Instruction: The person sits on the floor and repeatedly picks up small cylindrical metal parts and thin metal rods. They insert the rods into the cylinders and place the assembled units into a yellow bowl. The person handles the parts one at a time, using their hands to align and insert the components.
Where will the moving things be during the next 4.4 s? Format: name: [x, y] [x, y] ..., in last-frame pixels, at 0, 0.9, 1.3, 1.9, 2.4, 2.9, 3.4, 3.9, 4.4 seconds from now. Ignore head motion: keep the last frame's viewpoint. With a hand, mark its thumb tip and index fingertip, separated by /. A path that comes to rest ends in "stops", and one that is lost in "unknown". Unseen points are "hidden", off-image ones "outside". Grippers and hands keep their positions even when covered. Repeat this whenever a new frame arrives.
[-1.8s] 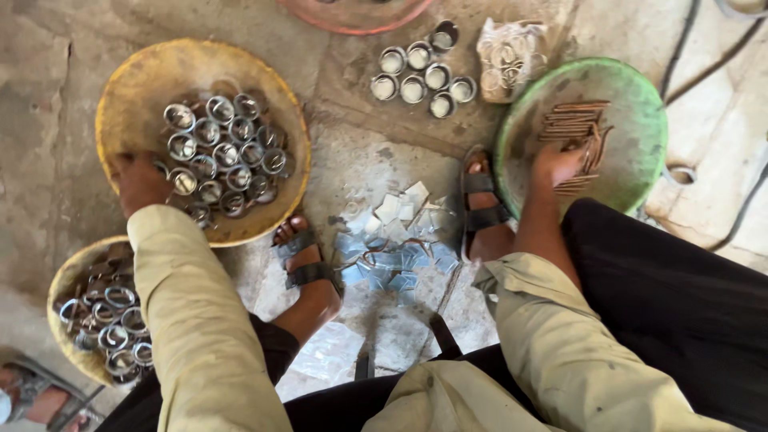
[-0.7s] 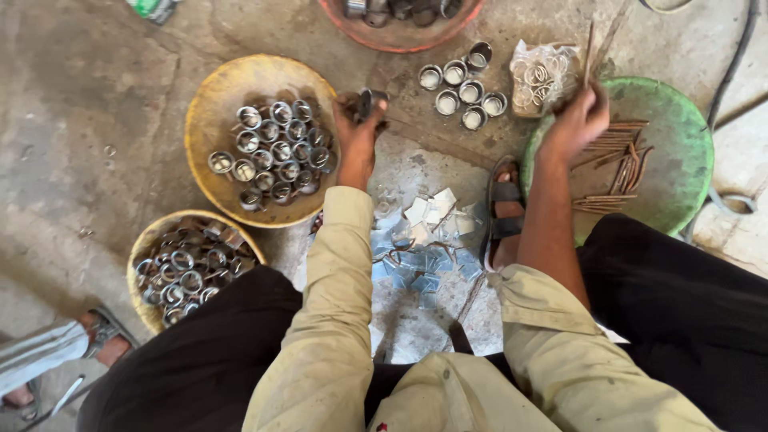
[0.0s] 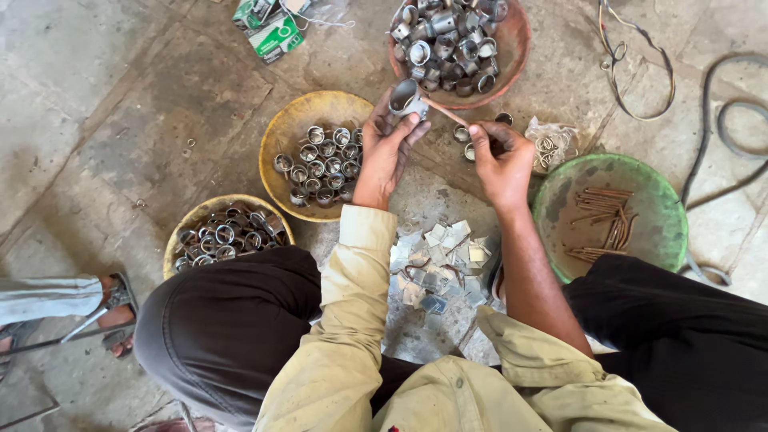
small steel cylinder: [407, 98] [419, 109] [419, 110] [431, 134] [337, 133] [327, 119] [337, 115] stops
small steel cylinder: [462, 133] [462, 133] [462, 133] [462, 133] [462, 133] [462, 133] [471, 136] [434, 136] [408, 106]
thin copper-coloured rod: [446, 113] [438, 130] [437, 128] [431, 135] hidden hidden hidden hidden hidden
thin copper-coloured rod: hidden hidden hidden hidden hidden hidden hidden [571, 162] [436, 117]
left hand: [413, 118]/[399, 85] [432, 131]/[416, 90] [429, 133]/[415, 91] [434, 144]/[423, 112] [344, 132]/[324, 119] [344, 117]/[320, 88] [464, 133]/[472, 124] [451, 133]/[436, 122] [420, 120]/[405, 96]
right hand: [473, 128]/[474, 124] [452, 149]/[447, 141] [453, 145]/[448, 137] [437, 144]/[441, 144] [456, 147]/[456, 146] [585, 204]/[623, 206] [587, 221]/[600, 224] [571, 163]/[572, 157] [457, 132]/[454, 126]

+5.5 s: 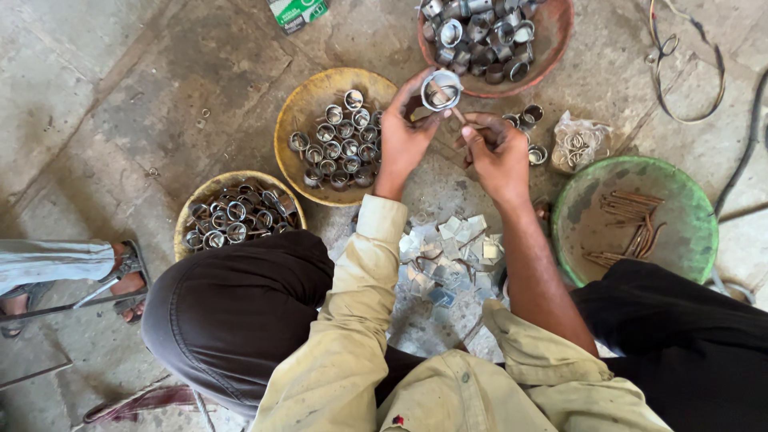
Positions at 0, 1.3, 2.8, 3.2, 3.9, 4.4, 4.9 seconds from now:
small steel cylinder: [440, 91] [426, 118] [311, 110] stops
small steel cylinder: [500, 142] [500, 142] [500, 142] [481, 166] [435, 137] [421, 109] [429, 116]
thin copper-coloured rod: [455, 110] [423, 114] hidden hidden hidden hidden hidden
thin copper-coloured rod: hidden hidden hidden hidden [578, 168] [457, 129] [458, 129]
left hand: [448, 112]/[431, 70] [426, 122]/[411, 97] [486, 148]/[504, 127] [482, 165]/[489, 155] [448, 145]/[431, 127] [426, 124]/[421, 93] [446, 130]/[426, 92]
right hand: [466, 131]/[463, 121] [439, 122]/[447, 121] [624, 192]/[660, 202] [627, 197]/[664, 220] [574, 169]/[574, 164] [480, 145]/[476, 138] [479, 147]/[477, 129]

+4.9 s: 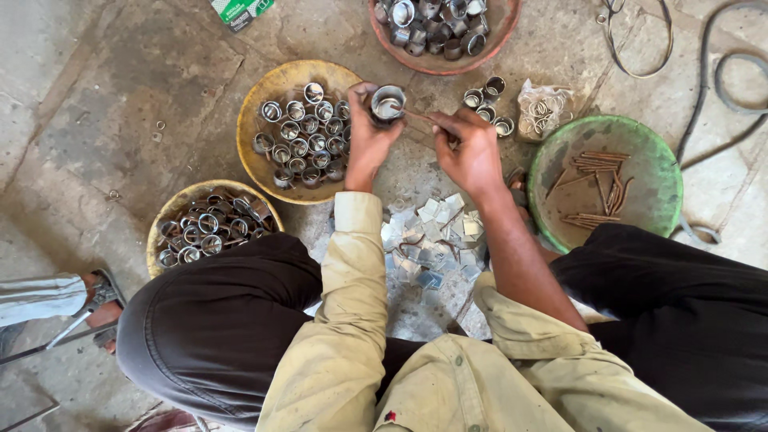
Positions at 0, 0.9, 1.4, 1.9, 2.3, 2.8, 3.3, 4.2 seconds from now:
small steel cylinder: [386, 104] [386, 91] [375, 86] [375, 112] [344, 119] [311, 126] [284, 133] [284, 133]
small steel cylinder: [488, 136] [488, 136] [488, 136] [488, 136] [488, 136] [488, 136] [490, 144] [400, 79]
thin copper-coloured rod: [415, 115] [408, 107] [391, 100] [378, 116] hidden hidden hidden hidden
thin copper-coloured rod: hidden hidden hidden hidden hidden hidden [583, 179] [432, 101]
left hand: [404, 117]/[378, 81] [402, 108]/[377, 71] [387, 103]/[362, 67] [382, 124]/[364, 97] [291, 149]/[263, 130] [318, 129]/[281, 114] [488, 141]/[489, 137] [410, 100]/[389, 74]
right hand: [438, 130]/[433, 113] [422, 118]/[415, 109] [406, 111]/[400, 105] [391, 124]/[393, 123] [499, 120]/[497, 118] [570, 184]/[584, 191] [597, 175]/[600, 179] [454, 117]/[447, 111]

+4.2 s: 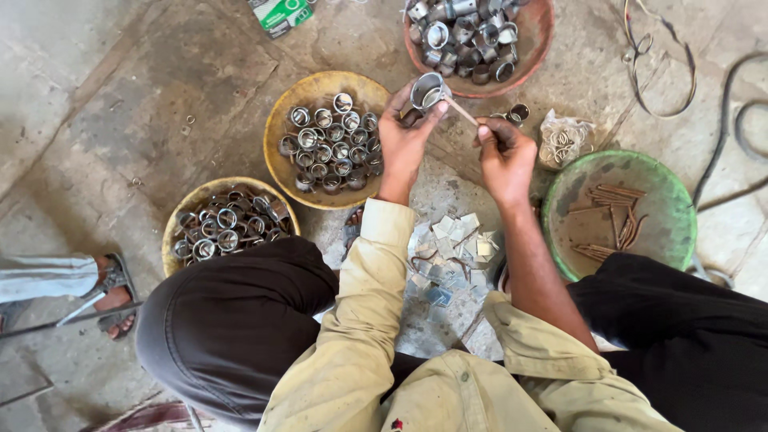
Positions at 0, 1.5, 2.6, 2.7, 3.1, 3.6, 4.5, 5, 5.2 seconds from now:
small steel cylinder: [428, 92] [403, 94] [418, 99] [417, 101] [441, 100] [452, 102] [442, 104] [431, 133] [374, 149]
thin copper-coloured rod: [462, 112] [445, 122] [464, 114] [471, 121] [493, 115] [482, 123] [461, 121] [434, 129] [374, 143]
left hand: [441, 108]/[423, 83] [419, 112]/[393, 73] [446, 116]/[430, 70] [452, 120]/[432, 77] [470, 123]/[480, 86] [467, 122]/[462, 79] [449, 124]/[444, 81] [433, 140]/[421, 109] [382, 147]/[363, 127]
right hand: [482, 129]/[476, 122] [473, 133]/[473, 128] [492, 125]/[494, 119] [490, 140]/[486, 130] [508, 133]/[513, 125] [489, 141]/[485, 133] [473, 133]/[470, 130] [441, 138]/[445, 138] [453, 155]/[455, 152]

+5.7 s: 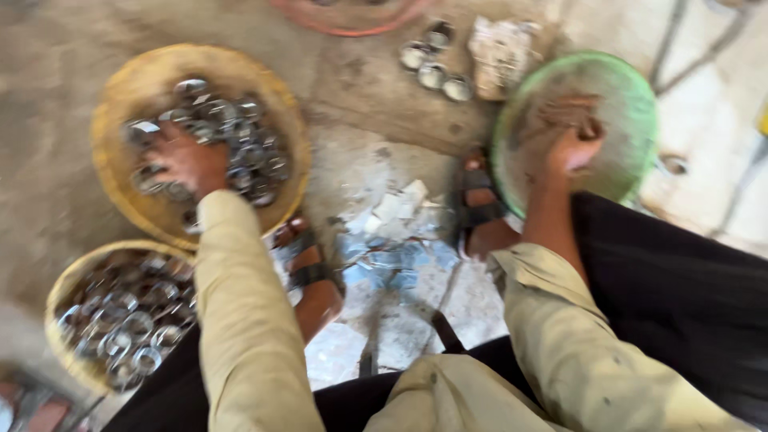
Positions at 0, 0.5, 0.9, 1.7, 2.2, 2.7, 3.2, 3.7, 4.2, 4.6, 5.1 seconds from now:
small steel cylinder: [234, 133] [200, 130] stops
small steel cylinder: [457, 88] [457, 88] [447, 104] [262, 125] [269, 140] [263, 141] [298, 154] [246, 167] [207, 176] stops
small steel cylinder: [414, 55] [414, 55] [414, 55] [414, 55] [414, 55] [414, 55] [414, 55] [414, 55] [414, 55] [414, 55] [353, 111]
thin copper-coloured rod: hidden hidden [529, 117] [318, 177] [301, 184] [287, 189] [301, 168] hidden hidden hidden hidden
left hand: [222, 149]/[163, 122] [424, 114]/[440, 85] [450, 113]/[456, 109] [285, 158]/[241, 130] [293, 195]/[240, 155] [291, 195]/[234, 157] [310, 173]/[282, 151] [218, 202]/[171, 212] [313, 142]/[268, 127] [407, 78]/[415, 56] [369, 112]/[357, 100]
right hand: [579, 121]/[605, 109] [535, 142]/[545, 152] [526, 108]/[522, 109] [349, 190]/[348, 177] [326, 199]/[322, 194] [313, 199]/[310, 189] [328, 169]/[330, 164] [506, 117]/[516, 109] [559, 146]/[595, 149] [544, 148]/[571, 145] [529, 125]/[538, 126]

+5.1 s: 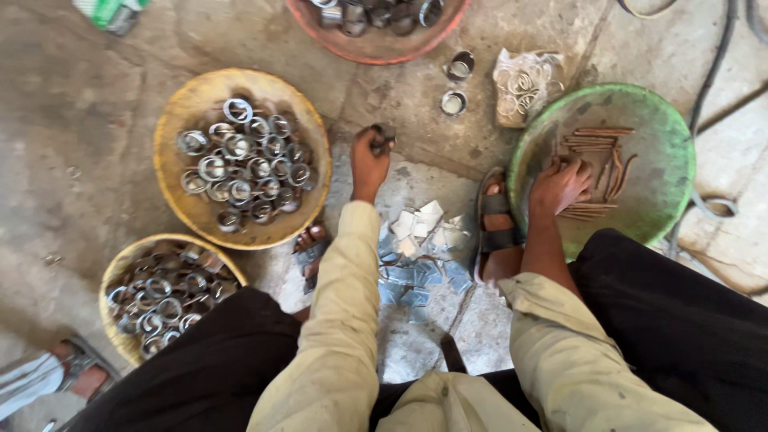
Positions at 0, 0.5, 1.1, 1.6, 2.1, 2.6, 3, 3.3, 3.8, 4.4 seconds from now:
small steel cylinder: [380, 139] [309, 155] [293, 180] [282, 185] [280, 182] [328, 176] [281, 188] [275, 178] [266, 161] [266, 161]
small steel cylinder: [452, 103] [452, 103] [452, 103] [452, 103] [452, 103] [452, 103] [452, 103] [452, 103] [452, 103] [436, 125]
thin copper-coloured rod: hidden [341, 171] [331, 215] [318, 219] [307, 205] [333, 182] hidden hidden hidden hidden
left hand: [393, 142]/[382, 130] [306, 201]/[290, 163] [312, 217]/[257, 191] [289, 215]/[242, 194] [296, 214]/[248, 189] [333, 199]/[306, 169] [295, 193]/[263, 184] [277, 191]/[233, 184] [392, 149]/[386, 127] [436, 131]/[440, 127]
right hand: [556, 160]/[565, 161] [368, 186]/[366, 181] [349, 218]/[350, 215] [342, 233]/[333, 218] [334, 217]/[324, 208] [350, 174]/[356, 171] [403, 159]/[407, 149] [549, 138]/[563, 134] [572, 163]/[616, 146] [578, 146]/[611, 132]

